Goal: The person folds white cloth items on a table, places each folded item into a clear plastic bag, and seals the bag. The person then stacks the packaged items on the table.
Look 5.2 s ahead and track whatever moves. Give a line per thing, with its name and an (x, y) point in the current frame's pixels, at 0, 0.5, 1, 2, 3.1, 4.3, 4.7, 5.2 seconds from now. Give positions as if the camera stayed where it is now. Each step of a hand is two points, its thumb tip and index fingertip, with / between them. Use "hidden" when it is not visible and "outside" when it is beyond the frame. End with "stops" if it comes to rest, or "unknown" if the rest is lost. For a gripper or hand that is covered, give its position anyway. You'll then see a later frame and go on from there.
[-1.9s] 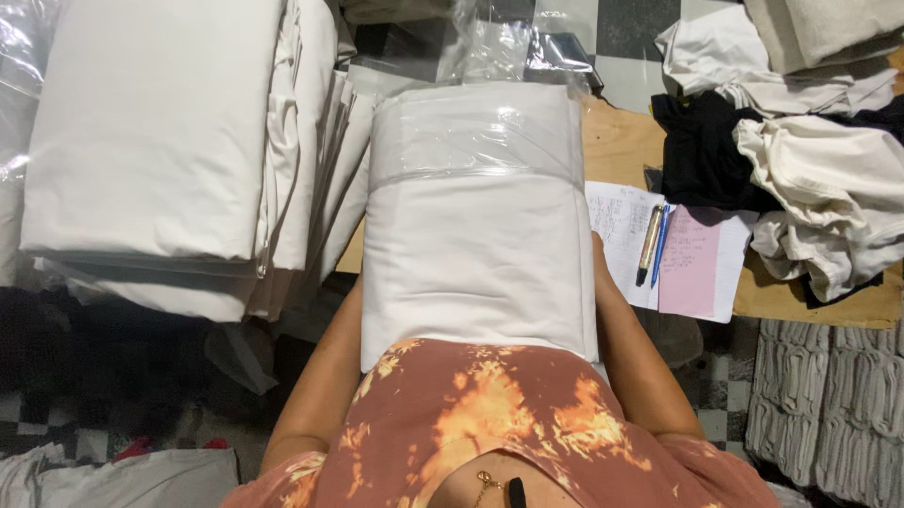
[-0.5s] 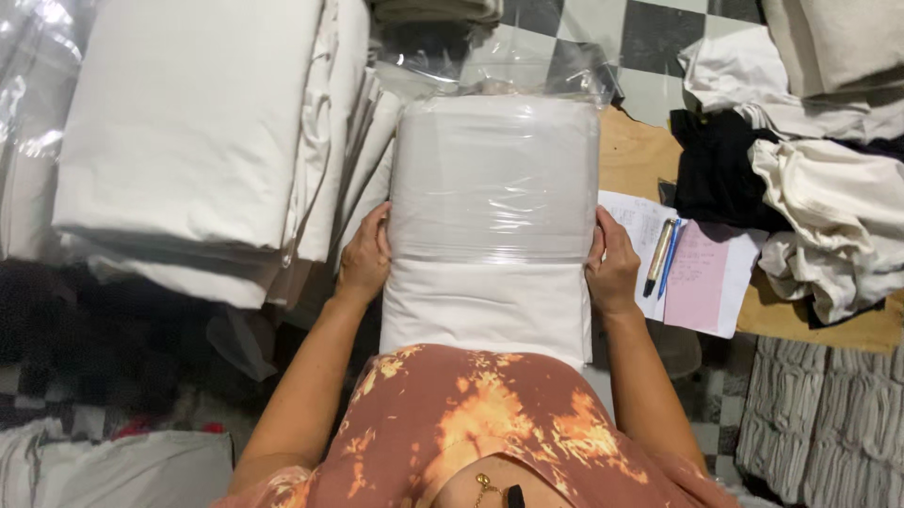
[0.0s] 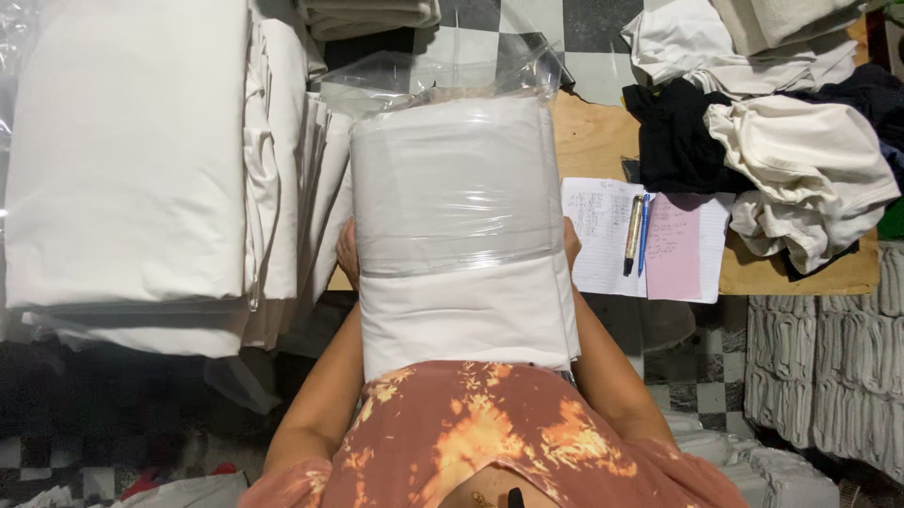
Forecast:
clear plastic bag: (456, 169) (461, 168) (454, 172) (455, 185) (449, 191) (462, 201) (466, 201) (466, 195)
left hand: (385, 242)/(378, 221) (410, 283)/(407, 265) (346, 239)/(347, 220) (348, 183)/(391, 176) (436, 247)/(432, 182) (414, 317)/(417, 301) (364, 315)/(374, 301) (382, 291)/(392, 281)
right hand: (537, 223)/(534, 221) (537, 263)/(523, 262) (578, 206)/(577, 201) (563, 163)/(535, 164) (455, 230)/(441, 207) (536, 298)/(540, 292) (528, 301)/(532, 295) (527, 302)/(529, 295)

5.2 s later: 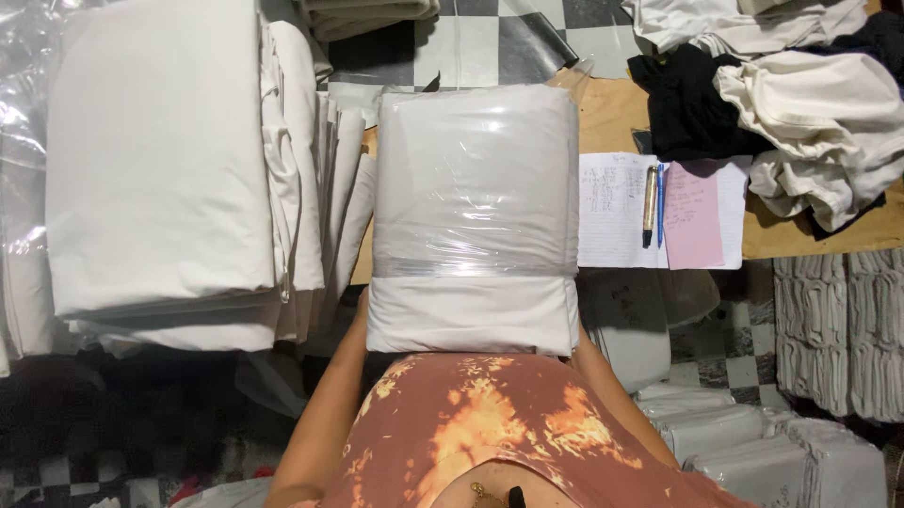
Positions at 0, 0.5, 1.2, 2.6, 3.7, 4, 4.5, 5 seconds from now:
folded white cloth bundle: (476, 222) (482, 215) (469, 221) (499, 213) (483, 166) (479, 192) (479, 193) (480, 181)
clear plastic bag: (477, 181) (482, 172) (473, 194) (499, 206) (486, 189) (480, 218) (475, 231) (475, 208)
left hand: (402, 281)/(411, 272) (419, 290)/(428, 281) (375, 305)/(377, 278) (431, 282)/(398, 230) (369, 325)/(376, 307) (366, 330)/(379, 305) (437, 380)/(514, 285) (561, 256)/(551, 284)
right hand: (546, 282)/(548, 275) (554, 293)/(554, 287) (510, 292)/(517, 247) (587, 235)/(599, 196) (604, 314)/(602, 309) (542, 354)/(536, 335) (518, 361)/(508, 377) (530, 345)/(525, 345)

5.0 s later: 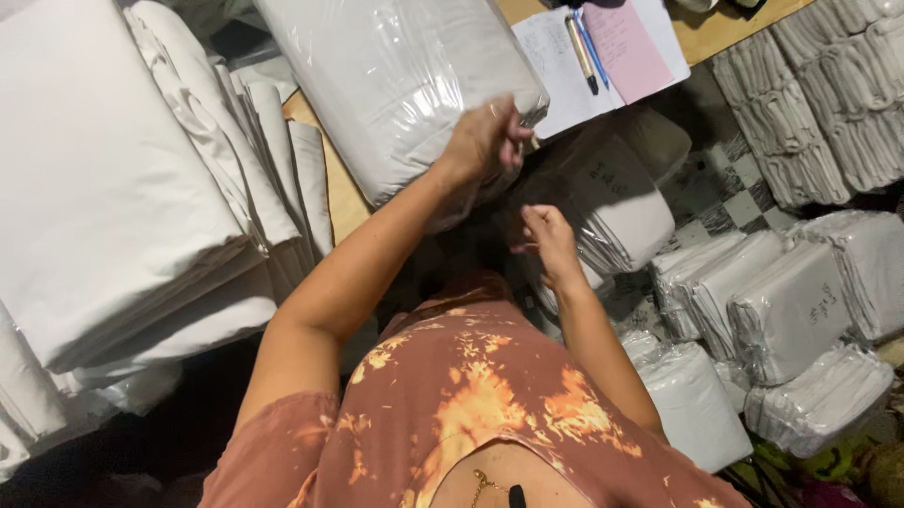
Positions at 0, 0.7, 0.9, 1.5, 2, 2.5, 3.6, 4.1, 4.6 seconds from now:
folded white cloth bundle: (407, 71) (400, 65) (402, 55) (410, 72) (416, 83) (419, 83) (417, 77) (415, 85) (421, 90)
clear plastic bag: (410, 82) (403, 69) (406, 58) (416, 78) (422, 89) (427, 89) (429, 85) (426, 90) (430, 95)
left hand: (511, 88)/(517, 128) (499, 65)/(508, 105) (495, 60)/(502, 101) (551, 171)/(549, 146) (531, 188)/(514, 185) (526, 171)/(514, 172) (562, 163)/(534, 164) (558, 148)/(532, 146) (567, 150)/(541, 118)
right hand: (527, 212)/(523, 218) (549, 225)/(576, 222) (504, 252)/(525, 217) (512, 197)/(514, 211) (514, 197)/(506, 210) (546, 174)/(549, 165) (554, 179)/(556, 174) (536, 170)/(545, 149) (549, 148)/(538, 148)

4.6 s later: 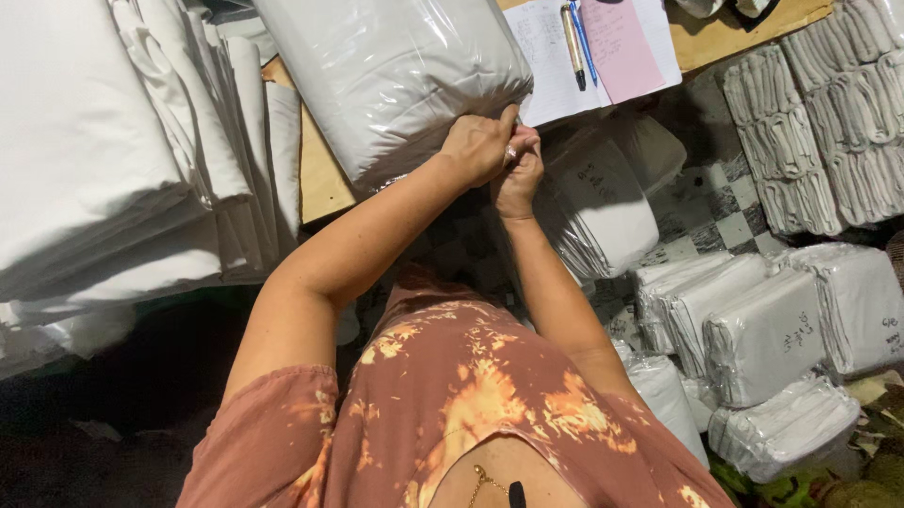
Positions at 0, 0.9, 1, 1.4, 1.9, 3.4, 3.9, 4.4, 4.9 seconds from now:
left hand: (532, 141)/(512, 106) (504, 162)/(503, 146) (509, 182)/(488, 166) (457, 166)/(460, 162) (481, 172)/(480, 164) (471, 185)/(467, 143) (467, 169)/(466, 146) (464, 158)/(461, 148) (428, 128)/(416, 122)
right hand: (514, 136)/(504, 136) (506, 168)/(507, 159) (509, 172)/(510, 160) (516, 140)/(516, 141) (500, 172)/(505, 176) (485, 157)/(478, 157) (480, 165)/(471, 156) (477, 160)/(483, 162) (509, 161)/(510, 157)

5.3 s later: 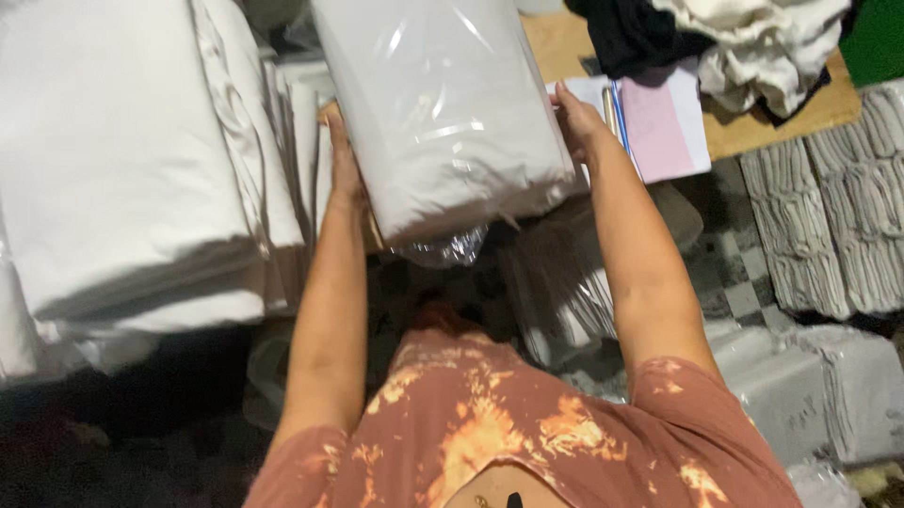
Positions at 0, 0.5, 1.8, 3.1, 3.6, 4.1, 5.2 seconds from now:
folded white cloth bundle: (445, 106) (438, 133) (653, 362) (764, 328) (764, 328) (764, 328) hidden
clear plastic bag: (445, 113) (437, 138) (648, 362) (759, 326) (759, 326) (759, 326) hidden
left hand: (333, 121)/(359, 112) (343, 169)/(369, 169) (612, 297)/(603, 293) (605, 344)/(604, 338) (605, 325)/(616, 313) (613, 331)/(602, 307) (319, 455)/(331, 465)
right hand: (562, 82)/(538, 100) (532, 87)/(514, 103) (688, 406)/(658, 381) (657, 347)/(657, 370) (594, 329)/(591, 314) (619, 301)/(613, 283) (358, 329)/(343, 321)

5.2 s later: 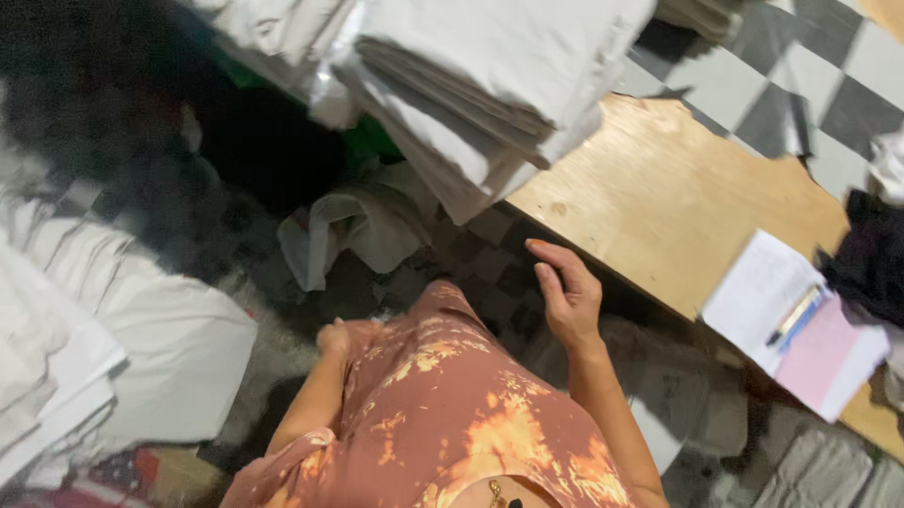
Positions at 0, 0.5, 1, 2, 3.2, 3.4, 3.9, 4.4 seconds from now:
folded off-white cloth: (501, 42) (501, 42) (521, 24) (685, 165) (759, 97) (759, 97) hidden hidden
folded pale white cloth: (445, 162) (445, 162) (445, 162) (445, 162) (525, 87) (566, 114) (691, 168) (690, 150)
left hand: (341, 307)/(337, 323) (303, 67)/(315, 69) (448, 6)/outside (604, 244)/(619, 210) (472, 106)/(462, 53) (512, 139)/(512, 85) (604, 201)/(597, 148) (458, 77)/(449, 50)
right hand: (540, 265)/(536, 249) (612, 105)/(589, 100) (597, 54)/(617, 53) (602, 173)/(630, 139) (591, 136)/(579, 127) (617, 177)/(633, 162) (717, 227)/(774, 216) (665, 165)/(692, 144)

